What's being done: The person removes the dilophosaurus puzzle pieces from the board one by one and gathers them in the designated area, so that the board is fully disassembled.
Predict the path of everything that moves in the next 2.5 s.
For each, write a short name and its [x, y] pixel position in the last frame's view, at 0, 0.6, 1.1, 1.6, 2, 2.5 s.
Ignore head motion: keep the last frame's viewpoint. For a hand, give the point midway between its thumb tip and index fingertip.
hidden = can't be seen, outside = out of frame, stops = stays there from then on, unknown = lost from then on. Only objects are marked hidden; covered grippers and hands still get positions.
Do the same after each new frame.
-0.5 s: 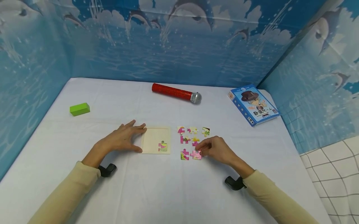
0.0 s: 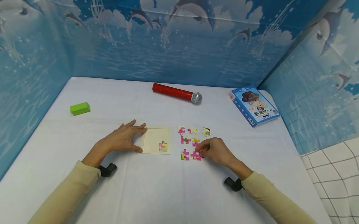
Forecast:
pink and green jigsaw corner piece: [163, 147] [163, 147] [163, 147] [163, 147] [186, 146] [211, 157]
right hand: [204, 152] [188, 142] [169, 144] [168, 141] [190, 140] [215, 148]

